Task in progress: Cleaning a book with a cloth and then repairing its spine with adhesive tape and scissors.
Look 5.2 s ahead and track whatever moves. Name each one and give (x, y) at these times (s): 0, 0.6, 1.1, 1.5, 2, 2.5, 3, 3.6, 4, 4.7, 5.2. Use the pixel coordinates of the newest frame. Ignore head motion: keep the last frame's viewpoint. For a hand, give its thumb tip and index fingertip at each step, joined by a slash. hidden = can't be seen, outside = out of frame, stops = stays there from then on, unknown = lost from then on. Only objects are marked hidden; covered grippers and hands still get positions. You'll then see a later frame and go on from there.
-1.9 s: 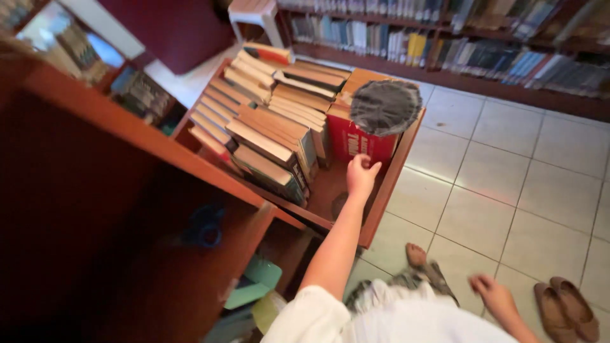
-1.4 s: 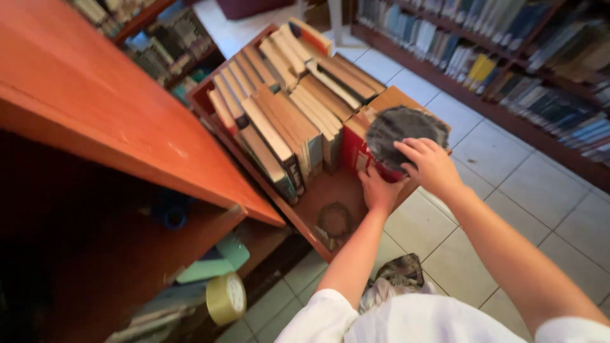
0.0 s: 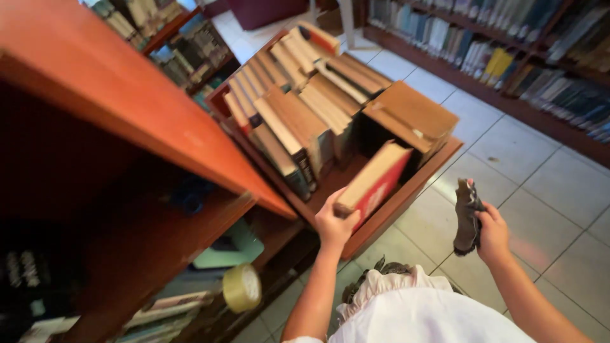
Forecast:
red hardcover book: (376, 185) (348, 203) (350, 242) (349, 241) (352, 241) (350, 252) (338, 240) (353, 229) (341, 235) (346, 259) (346, 259)
round grey cloth: (467, 217) (430, 245) (419, 268) (389, 285) (399, 311) (373, 319) (346, 305) (327, 242) (385, 250) outside outside
left hand: (355, 211)/(343, 190) (305, 220)/(295, 207) (313, 253)/(313, 248) (346, 264)/(354, 268) (338, 257)/(334, 257) (322, 242)/(312, 236) (306, 267)/(304, 263) (319, 263)/(317, 259) (314, 260)/(313, 258) outside outside
right hand: (476, 215)/(474, 205) (442, 241)/(441, 228) (437, 255)/(427, 254) (387, 248)/(388, 244) (407, 278)/(408, 283) (350, 303)/(358, 296) (334, 299)/(350, 291) (321, 281)/(310, 252) (374, 251)/(375, 236) outside outside

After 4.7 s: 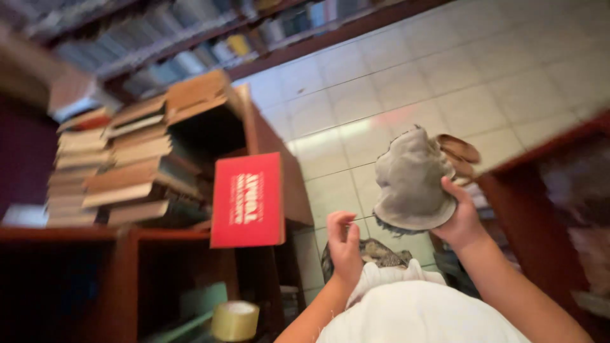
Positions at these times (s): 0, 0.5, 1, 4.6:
round grey cloth: (413, 181) (517, 254) outside (238, 177)
left hand: (353, 227)/(353, 219) (472, 244)/(499, 249) (429, 232)/(435, 233) unknown
right hand: (443, 179)/(423, 170) (520, 259)/(500, 236) outside (248, 183)/(241, 176)

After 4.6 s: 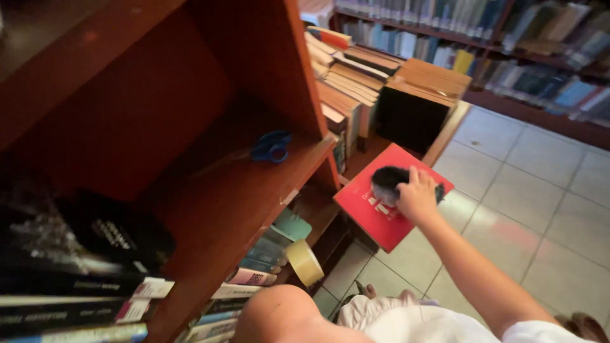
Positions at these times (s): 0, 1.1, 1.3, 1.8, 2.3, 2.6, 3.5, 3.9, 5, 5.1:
round grey cloth: (398, 186) (397, 192) (388, 205) (404, 175) (386, 188) (376, 186) (360, 211) (378, 182) (419, 194) (424, 181)
right hand: (400, 197)/(402, 187) (384, 202)/(373, 183) (377, 222)/(363, 202) (389, 183)/(383, 166) (379, 197)/(367, 187) (367, 199)/(359, 184) (355, 228)/(340, 216) (369, 202)/(354, 192) (410, 210)/(393, 193) (408, 194)/(396, 176)

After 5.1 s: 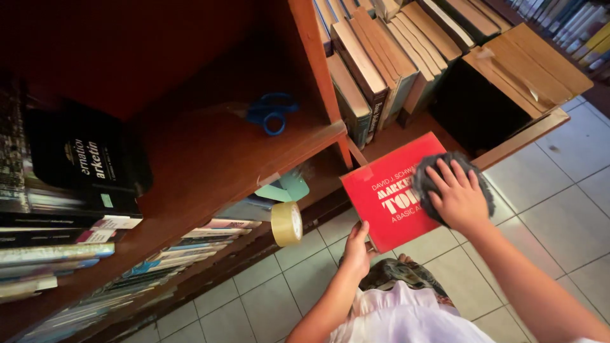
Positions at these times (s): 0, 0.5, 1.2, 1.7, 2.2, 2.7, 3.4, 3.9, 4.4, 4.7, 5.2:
red hardcover book: (404, 191) (407, 192) (403, 186) (398, 190) (404, 192) (424, 185) (424, 196) (417, 195) (419, 201) (424, 201) (424, 197)
round grey cloth: (453, 189) (443, 217) (416, 232) (423, 152) (427, 150) (491, 156) (511, 177) (459, 180) (436, 159) (418, 161) (428, 147)
left hand: (368, 217)/(365, 217) (368, 218)/(365, 218) (365, 214)/(367, 215) (372, 216)/(363, 214) (368, 212)/(359, 210) (379, 221)/(360, 200) (376, 216)/(383, 213) (384, 218)/(382, 214) (379, 231)/(369, 230) (402, 240)/(401, 232) (409, 243)/(399, 231)
right hand: (427, 195)/(424, 170) (441, 241)/(414, 230) (399, 253)/(387, 241) (391, 152)/(410, 127) (416, 139)/(425, 127) (517, 134)/(501, 118) (541, 160)/(542, 147) (417, 181)/(429, 153) (407, 161)/(405, 148) (381, 166)/(386, 142) (400, 145)/(402, 127)

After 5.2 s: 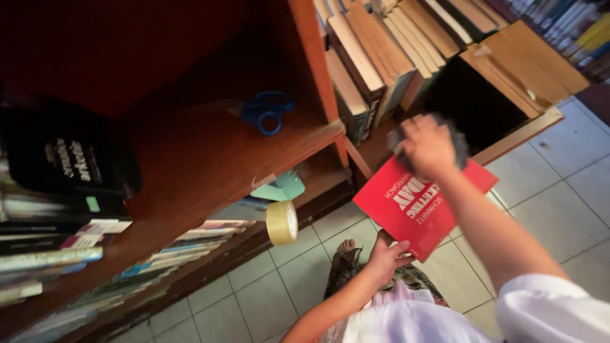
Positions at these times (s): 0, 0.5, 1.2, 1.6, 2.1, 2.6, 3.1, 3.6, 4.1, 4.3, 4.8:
red hardcover book: (424, 196) (431, 189) (420, 197) (435, 188) (424, 198) (425, 192) (417, 189) (423, 201) (398, 180) (387, 180) (376, 185)
round grey cloth: (429, 146) (383, 200) (480, 187) (394, 208) (435, 148) (443, 226) (476, 172) (497, 175) (444, 135) (454, 129) (417, 134)
left hand: (409, 243)/(399, 230) (411, 250)/(402, 233) (387, 224)/(393, 228) (392, 231)/(408, 233) (413, 244)/(397, 231) (398, 226)/(392, 224) (391, 210)/(395, 218) (368, 212)/(382, 231) (372, 230)/(344, 188) (371, 214)/(348, 188) (362, 217)/(341, 200)
right hand: (401, 144)/(403, 125) (359, 215)/(352, 189) (451, 178)/(463, 153) (369, 230)/(358, 202) (397, 146)/(409, 134) (414, 232)/(417, 203) (471, 161)/(469, 154) (499, 159)/(484, 148) (439, 122)/(446, 109) (406, 147)/(403, 136) (382, 152)/(384, 133)

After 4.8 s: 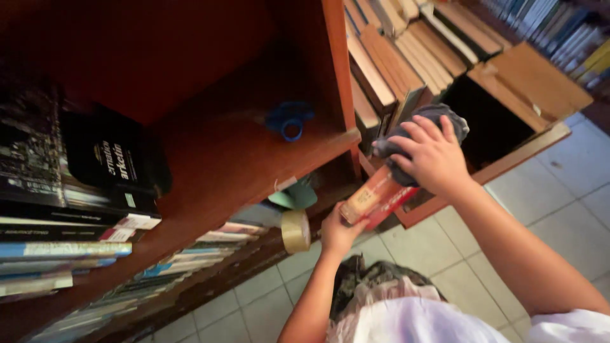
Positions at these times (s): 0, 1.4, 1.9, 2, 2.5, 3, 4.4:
red hardcover book: (386, 191) (382, 187) (396, 191) (404, 193) (417, 202) (419, 198) (421, 209)
round grey cloth: (425, 141) (411, 135) (427, 151) (440, 157) (474, 212) (477, 218) hidden
left hand: (373, 222)/(351, 205) (376, 219)/(352, 203) (384, 226)/(367, 206) (392, 234)/(374, 207) (393, 237)/(399, 235) (393, 239)/(397, 238) (280, 245)/(271, 238)
right hand: (391, 158)/(393, 140) (391, 151)/(390, 138) (424, 141)/(424, 139) (442, 151)/(440, 146) (476, 225)/(471, 209) (483, 212)/(483, 203) (297, 112)/(291, 104)

